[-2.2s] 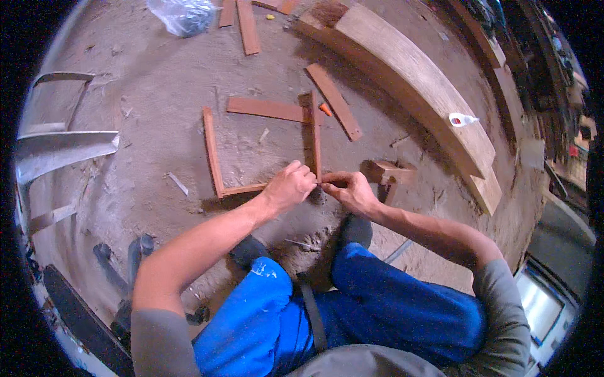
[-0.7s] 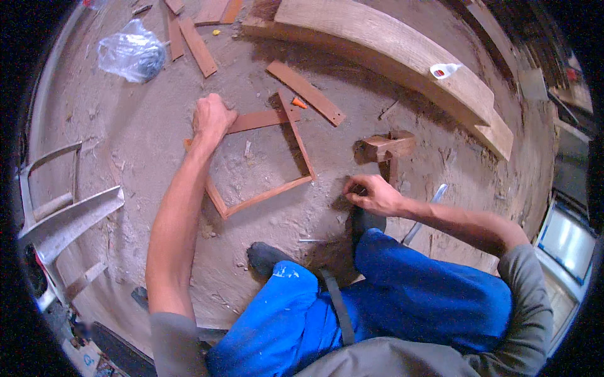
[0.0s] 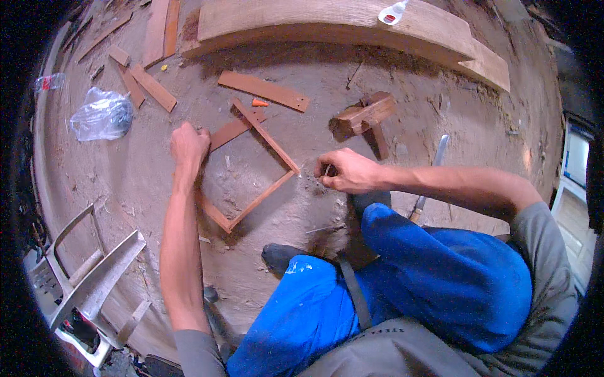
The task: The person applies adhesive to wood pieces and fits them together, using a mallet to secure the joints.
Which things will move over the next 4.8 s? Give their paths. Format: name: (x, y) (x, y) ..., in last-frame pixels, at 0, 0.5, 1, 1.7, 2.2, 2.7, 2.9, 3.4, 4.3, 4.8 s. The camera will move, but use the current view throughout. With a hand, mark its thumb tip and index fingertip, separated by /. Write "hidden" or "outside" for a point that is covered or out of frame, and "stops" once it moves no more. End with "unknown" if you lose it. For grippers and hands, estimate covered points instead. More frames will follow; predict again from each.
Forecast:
U-shaped wooden slat frame: (263, 197) (260, 198) (260, 200) (260, 177) (215, 169) (199, 181) (194, 184) (191, 193) (191, 196) (192, 199)
left hand: (200, 131)/(191, 133) (190, 185)/(184, 178) (218, 225)/(208, 226) (235, 209)/(224, 209) (256, 210)/(244, 205) (230, 239)/(213, 239) (219, 221)/(202, 221) (222, 224)/(207, 221) (207, 279)/(208, 264) (213, 271)/(216, 264)
right hand: (324, 182)/(322, 175) (293, 175)/(299, 162) (292, 175)/(299, 170) (273, 146)/(283, 138) (260, 173)/(254, 154) (254, 195)/(245, 179) (254, 202)/(243, 186) (249, 215)/(249, 198) (256, 212)/(249, 201) (256, 218)/(246, 201)

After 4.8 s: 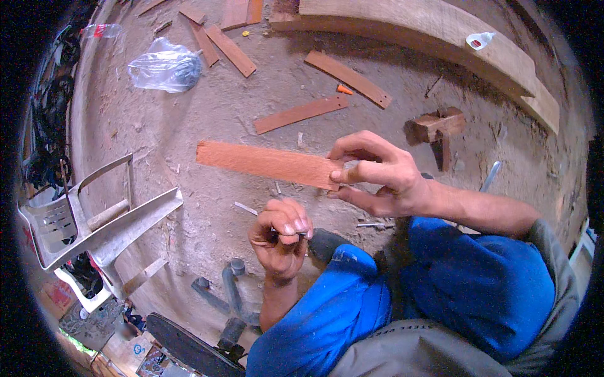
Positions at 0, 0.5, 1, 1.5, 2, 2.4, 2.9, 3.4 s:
U-shaped wooden slat frame: (270, 164) (271, 164) (276, 165) (294, 164) (295, 162) (293, 167) stops
small metal nail: (295, 234) (291, 225) (300, 215) (315, 226) (308, 214) (303, 204) stops
left hand: (291, 240)/(289, 234) (290, 233)/(292, 222) (294, 218)/(297, 210) (298, 226)/(292, 217) (306, 220)/(293, 214) (309, 214)/(302, 206) stops

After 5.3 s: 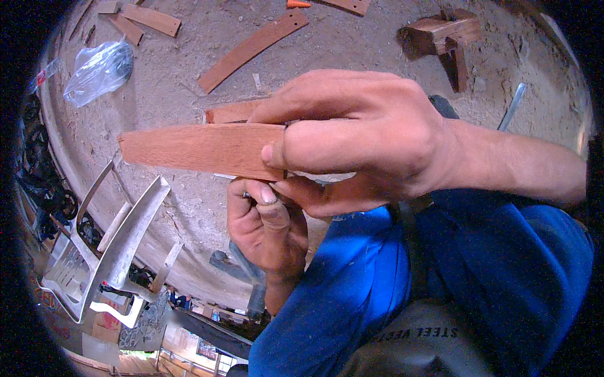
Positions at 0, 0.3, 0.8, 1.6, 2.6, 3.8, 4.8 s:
U-shaped wooden slat frame: (206, 150) (208, 155) (202, 151) (201, 158) (203, 162) (208, 159) (208, 159)
small metal nail: (257, 197) (266, 210) (277, 221) (275, 220) (274, 240) (294, 211) (290, 208)
left hand: (263, 202)/(260, 190) (265, 210)/(256, 203) (250, 237)/(258, 212) (254, 232)/(262, 208) (251, 253)/(262, 226) (290, 216)/(283, 205) (282, 212)/(279, 201)
right hand: (296, 185)/(264, 156) (300, 195)/(288, 171) (307, 193)/(282, 168) (318, 176)/(288, 172) (319, 178)/(293, 176) (309, 210)/(295, 181) (306, 210)/(295, 183)

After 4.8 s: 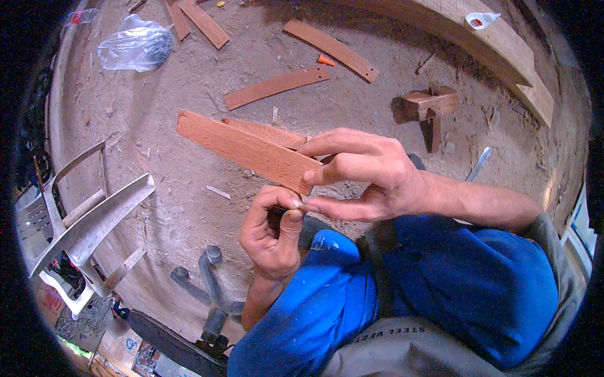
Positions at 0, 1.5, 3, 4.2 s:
left hand: (296, 208)/(292, 202) (287, 213)/(280, 207) (288, 213)/(282, 206) (294, 208)/(285, 204)

